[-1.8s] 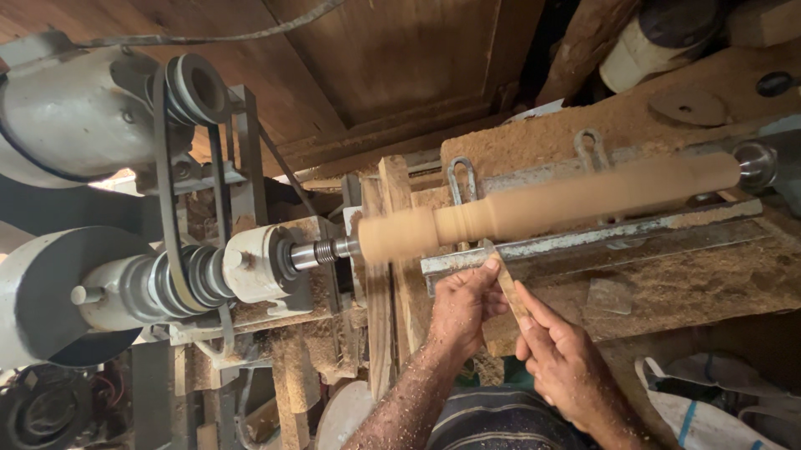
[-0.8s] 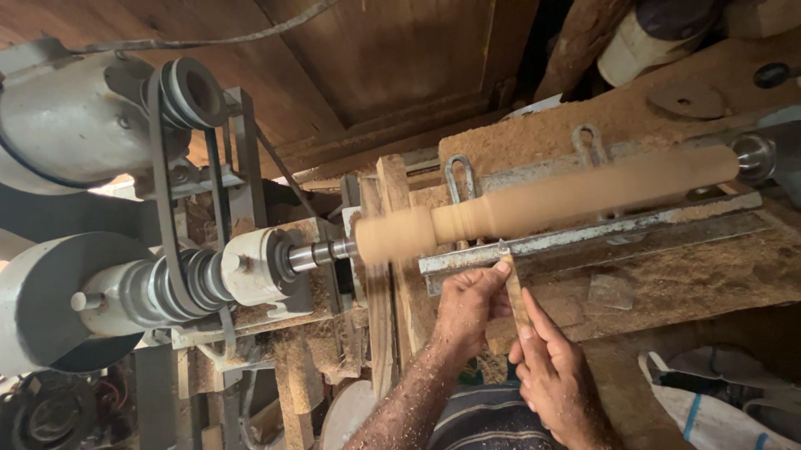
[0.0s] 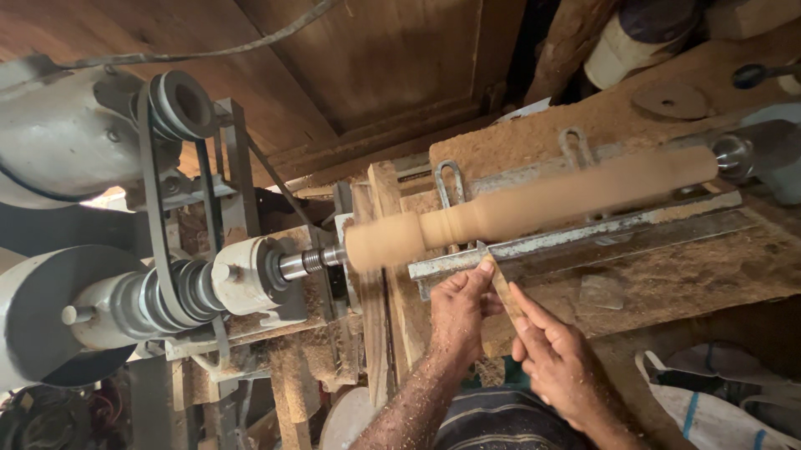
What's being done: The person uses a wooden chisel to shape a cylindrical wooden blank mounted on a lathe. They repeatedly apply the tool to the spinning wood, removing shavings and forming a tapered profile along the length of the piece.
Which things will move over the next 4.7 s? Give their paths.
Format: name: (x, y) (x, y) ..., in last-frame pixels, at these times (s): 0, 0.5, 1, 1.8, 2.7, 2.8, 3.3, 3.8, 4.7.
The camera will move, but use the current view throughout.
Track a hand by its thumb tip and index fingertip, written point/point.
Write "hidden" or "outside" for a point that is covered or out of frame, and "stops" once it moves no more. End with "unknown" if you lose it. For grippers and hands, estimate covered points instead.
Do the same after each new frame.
flat wood-turning chisel: (506, 295) (504, 294) (495, 297) (510, 298) (508, 297) (509, 296) (507, 296) (518, 297) (521, 299)
left hand: (487, 263)/(496, 281) (486, 263)/(496, 282) (474, 266)/(484, 283) (496, 266)/(505, 284) (492, 265)/(501, 283) (494, 265)/(504, 284) (487, 266)/(496, 284) (502, 265)/(510, 286) (504, 270)/(516, 285)

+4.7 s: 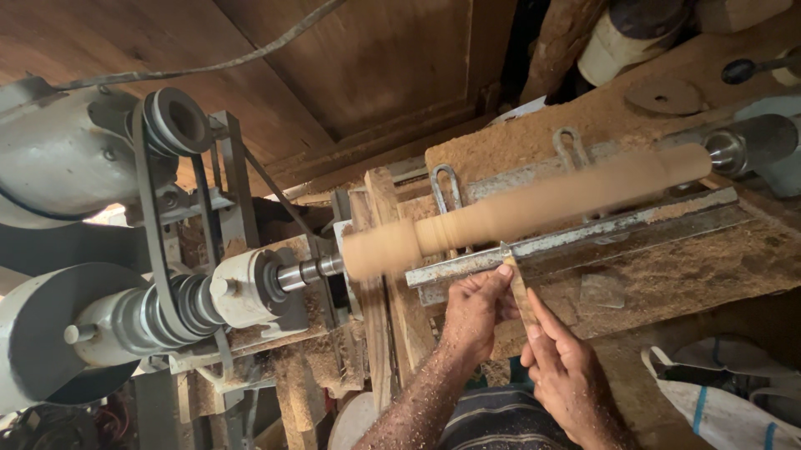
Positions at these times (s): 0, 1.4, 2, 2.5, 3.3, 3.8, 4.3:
flat wood-turning chisel: (522, 299) (513, 296) (493, 302) (498, 301) (514, 303) (528, 298) (531, 300)
left hand: (503, 270)/(516, 284) (491, 269)/(504, 286) (467, 275)/(478, 292) (476, 274)/(487, 290) (492, 274)/(503, 290) (507, 268)/(518, 289) (513, 270)/(525, 287)
right hand: (527, 327)/(527, 296) (522, 327)/(519, 294) (506, 328)/(498, 288) (509, 331)/(503, 295) (525, 333)/(519, 297) (540, 327)/(536, 294) (539, 330)/(537, 296)

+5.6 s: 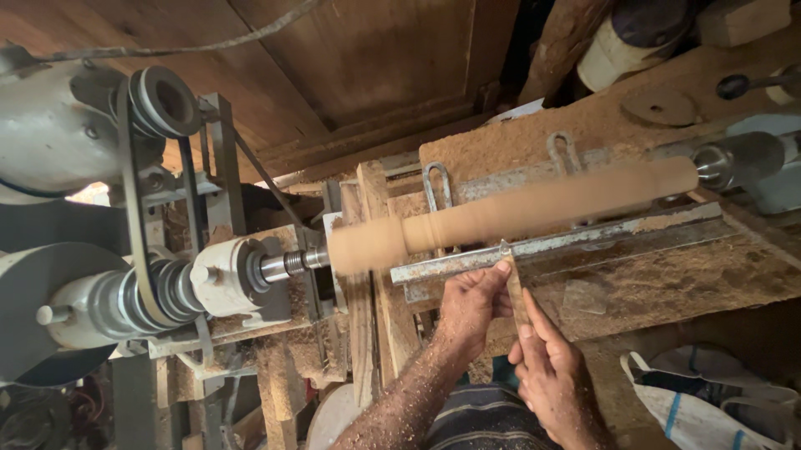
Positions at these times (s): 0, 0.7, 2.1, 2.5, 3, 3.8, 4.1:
left hand: (502, 266)/(515, 284) (485, 264)/(499, 282) (488, 264)/(501, 279) (475, 266)/(487, 282) (501, 265)/(513, 282) (477, 268)/(489, 283) (490, 266)/(502, 284)
right hand: (521, 327)/(525, 296) (522, 320)/(516, 290) (524, 319)/(517, 289) (515, 323)/(505, 288) (521, 325)/(523, 294) (513, 327)/(505, 291) (514, 326)/(513, 296)

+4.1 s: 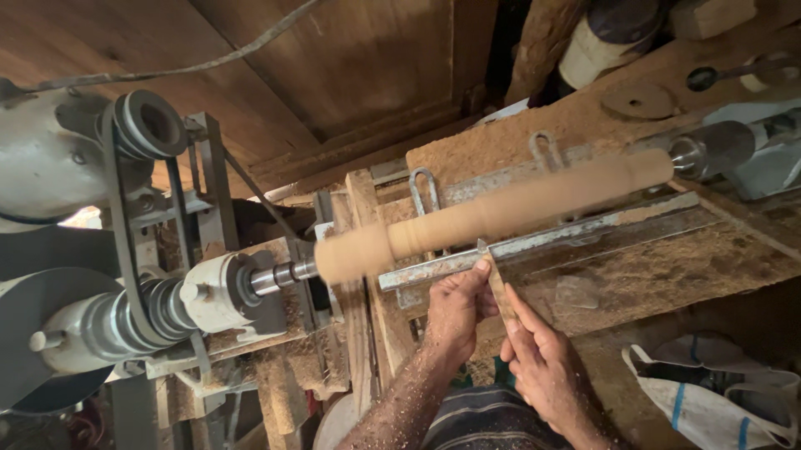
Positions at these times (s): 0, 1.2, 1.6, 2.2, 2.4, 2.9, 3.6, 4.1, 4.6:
flat wood-turning chisel: (501, 295) (520, 291) (525, 292) (522, 290) (522, 290) (525, 292) (510, 294) (498, 297) (515, 294)
left hand: (481, 266)/(493, 282) (495, 262)/(508, 277) (507, 261)/(521, 278) (498, 261)/(514, 277) (496, 261)/(511, 277) (505, 261)/(520, 279) (484, 266)/(500, 282) (472, 270)/(487, 284) (494, 264)/(508, 280)
right hand: (508, 324)/(506, 294) (534, 316)/(527, 284) (534, 320)/(534, 291) (536, 314)/(530, 284) (535, 315)/(528, 284) (531, 317)/(530, 289) (525, 318)/(515, 287) (512, 322)/(502, 288) (522, 319)/(522, 290)

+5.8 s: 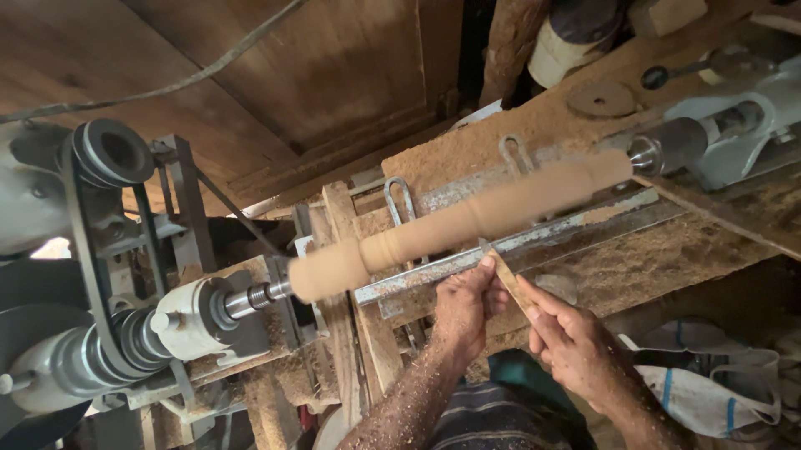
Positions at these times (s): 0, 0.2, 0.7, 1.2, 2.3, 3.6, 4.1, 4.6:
flat wood-turning chisel: (516, 289) (520, 291) (528, 284) (531, 286) (522, 287) (526, 290) (532, 286) (530, 284)
left hand: (487, 261)/(501, 274) (491, 260)/(501, 274) (504, 256)/(515, 273) (502, 260)/(515, 273) (499, 261)/(512, 276) (504, 265)/(517, 278) (507, 259)/(521, 272) (501, 259)/(515, 272)
right hand: (528, 311)/(519, 282) (537, 316)/(525, 283) (544, 316)/(534, 282) (545, 311)/(537, 281) (536, 315)/(529, 284) (539, 323)/(534, 293) (545, 315)/(538, 285) (548, 311)/(537, 281)

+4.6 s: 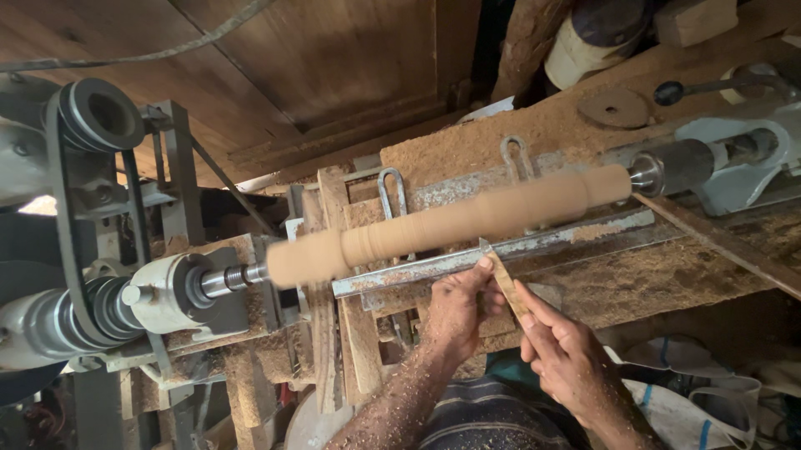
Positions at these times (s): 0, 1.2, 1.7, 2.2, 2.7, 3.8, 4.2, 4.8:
flat wood-turning chisel: (511, 291) (502, 292) (504, 294) (517, 292) (515, 291) (540, 293) (543, 289) (540, 285)
left hand: (485, 262)/(497, 277) (475, 264)/(490, 280) (483, 265)/(495, 275) (499, 261)/(509, 275) (491, 262)/(504, 274) (521, 260)/(532, 279) (520, 256)/(535, 274) (514, 256)/(530, 273)
right hand: (525, 320)/(519, 288) (517, 322)/(508, 287) (514, 325)/(510, 294) (523, 325)/(523, 295) (528, 325)/(523, 292) (549, 326)/(547, 291) (553, 321)/(547, 287) (557, 320)/(548, 286)

